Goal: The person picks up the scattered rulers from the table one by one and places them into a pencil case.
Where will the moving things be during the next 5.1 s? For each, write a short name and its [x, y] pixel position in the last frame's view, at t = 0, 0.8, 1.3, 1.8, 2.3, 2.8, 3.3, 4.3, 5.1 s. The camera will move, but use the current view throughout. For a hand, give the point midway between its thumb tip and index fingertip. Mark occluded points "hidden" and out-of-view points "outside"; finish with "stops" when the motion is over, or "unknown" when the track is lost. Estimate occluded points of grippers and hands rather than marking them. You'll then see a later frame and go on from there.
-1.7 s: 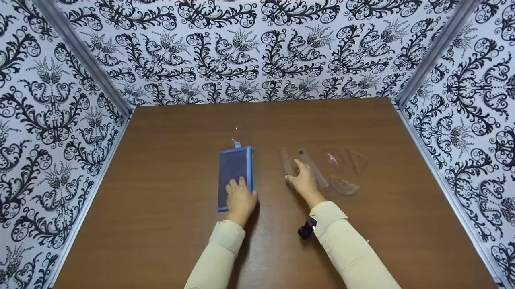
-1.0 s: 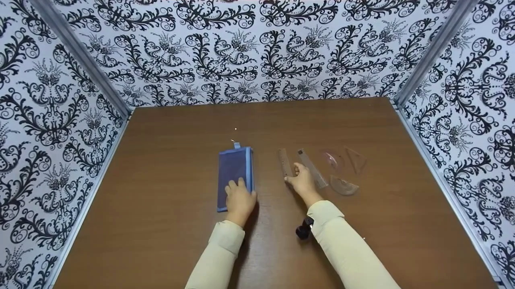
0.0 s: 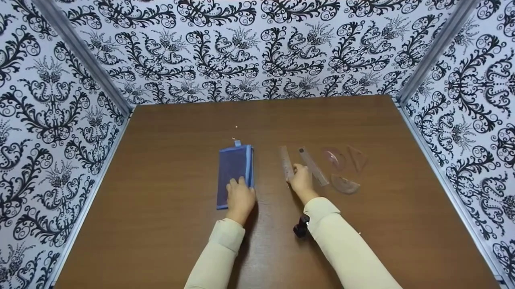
clear plastic straight ruler: [287, 165] [286, 165] [286, 165] [285, 164] [287, 163] [286, 162] [280, 165] [266, 170] [259, 174]
right hand: [292, 174] [293, 175] [292, 176] [293, 176] [295, 173] [295, 173] [288, 176] [275, 179] [266, 180]

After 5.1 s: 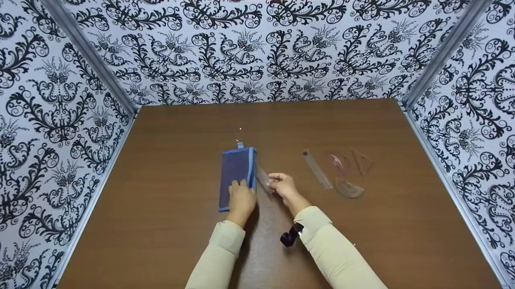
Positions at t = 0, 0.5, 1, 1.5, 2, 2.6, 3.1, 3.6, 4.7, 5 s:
right hand: [269, 183] [264, 183] [261, 182] [258, 181] [255, 181] stops

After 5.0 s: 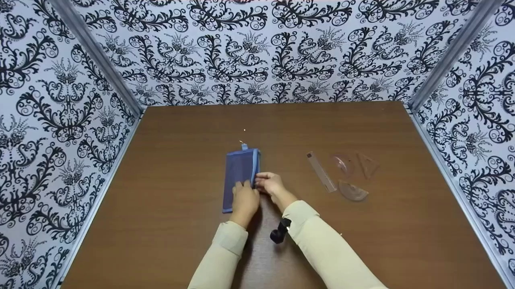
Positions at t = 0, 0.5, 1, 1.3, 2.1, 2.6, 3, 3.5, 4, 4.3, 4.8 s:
right hand: [257, 182] [264, 178] [272, 175] [277, 175] [282, 171] [285, 175] [290, 176] unknown

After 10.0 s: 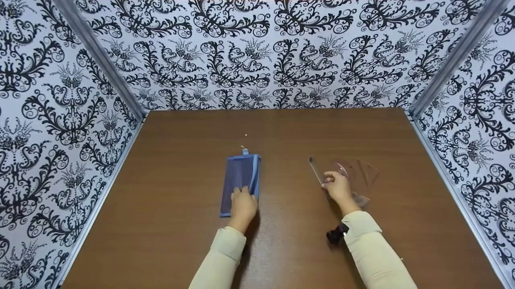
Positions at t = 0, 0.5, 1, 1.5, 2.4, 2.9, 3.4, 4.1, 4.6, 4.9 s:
straight ruler with dark end mark: [320, 177] [319, 177] [316, 176] [310, 174] [297, 177] [292, 179] [282, 183] [273, 184] [268, 185] [266, 185]
right hand: [326, 183] [324, 182] [320, 181] [314, 181] [302, 185] [295, 187] [286, 191] [277, 191] [273, 190] [270, 190]

